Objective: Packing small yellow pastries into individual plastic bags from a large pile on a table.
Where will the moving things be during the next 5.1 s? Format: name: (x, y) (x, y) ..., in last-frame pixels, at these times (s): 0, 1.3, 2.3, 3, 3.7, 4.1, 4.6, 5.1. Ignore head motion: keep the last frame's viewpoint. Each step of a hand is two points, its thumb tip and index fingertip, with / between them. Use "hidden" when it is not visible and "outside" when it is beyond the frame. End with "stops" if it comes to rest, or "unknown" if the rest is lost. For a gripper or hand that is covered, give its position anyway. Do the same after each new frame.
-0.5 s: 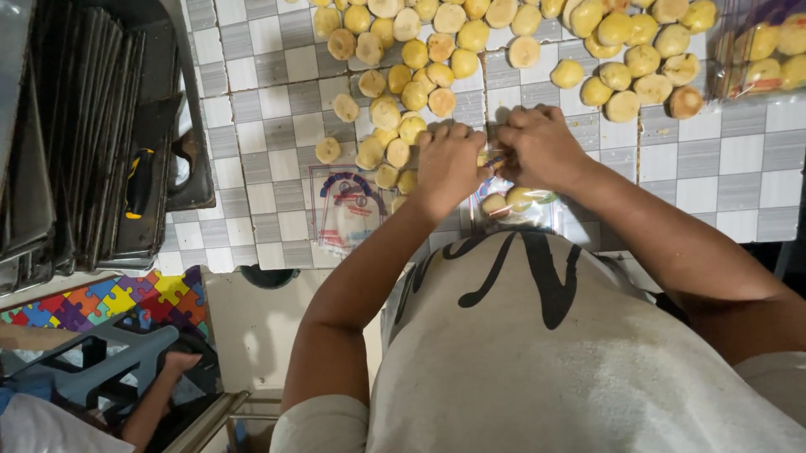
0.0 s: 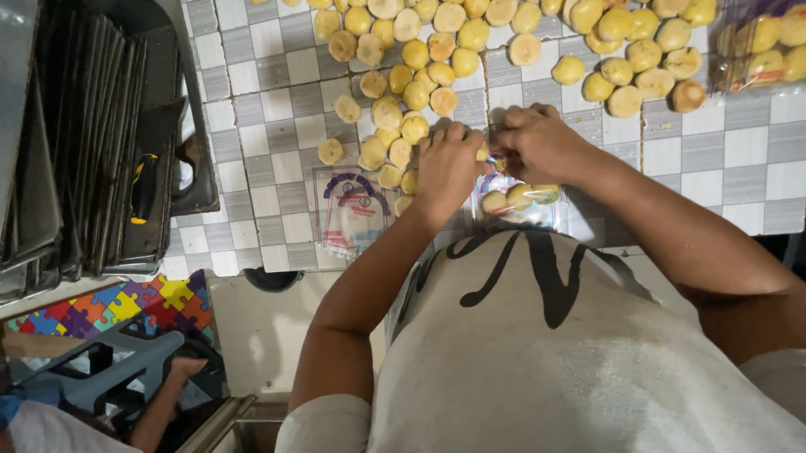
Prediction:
clear printed plastic bag of yellow pastries: (519, 196) (518, 213) (515, 215) (488, 174) (495, 204) (472, 275) (407, 333) (336, 354)
left hand: (488, 171)/(477, 147) (484, 193)/(473, 187) (472, 191)/(469, 192) (449, 165)/(438, 168) (472, 213)/(450, 193) (439, 288)/(422, 266) (423, 343)/(383, 330) (336, 362)/(300, 355)
right hand: (508, 172)/(507, 154) (503, 204)/(476, 186) (499, 197)/(468, 145) (495, 190)/(479, 155) (492, 221)/(475, 177) (456, 258)/(445, 231) (413, 354)/(377, 328) (341, 357)/(324, 342)

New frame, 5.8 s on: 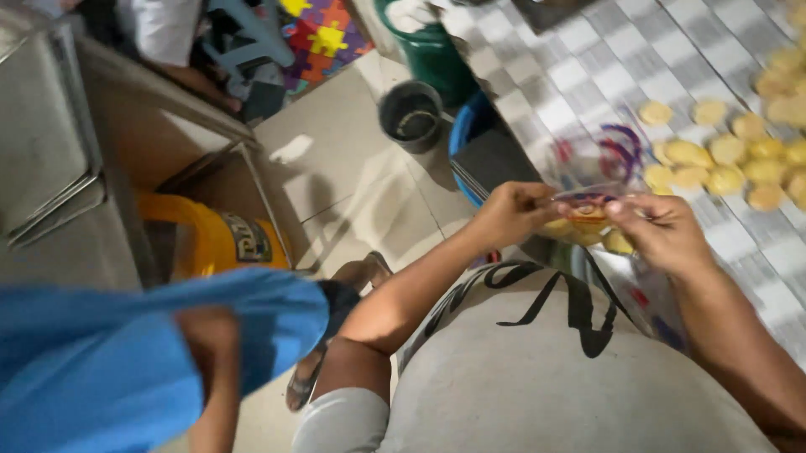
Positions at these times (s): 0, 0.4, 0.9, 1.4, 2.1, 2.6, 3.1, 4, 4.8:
clear printed plastic bag of yellow pastries: (589, 223) (722, 308) (724, 328) (751, 311) outside outside outside (754, 316) outside
left hand: (564, 210)/(567, 204) (671, 315)/(687, 317) (670, 332)/(714, 319) (701, 317)/(740, 306) outside outside outside (707, 335)/(738, 328) outside
right hand: (611, 213)/(601, 210) (712, 355)/(700, 336) (698, 370)/(727, 326) (732, 350)/(747, 312) outside (805, 371)/outside outside (725, 356)/(750, 314) outside

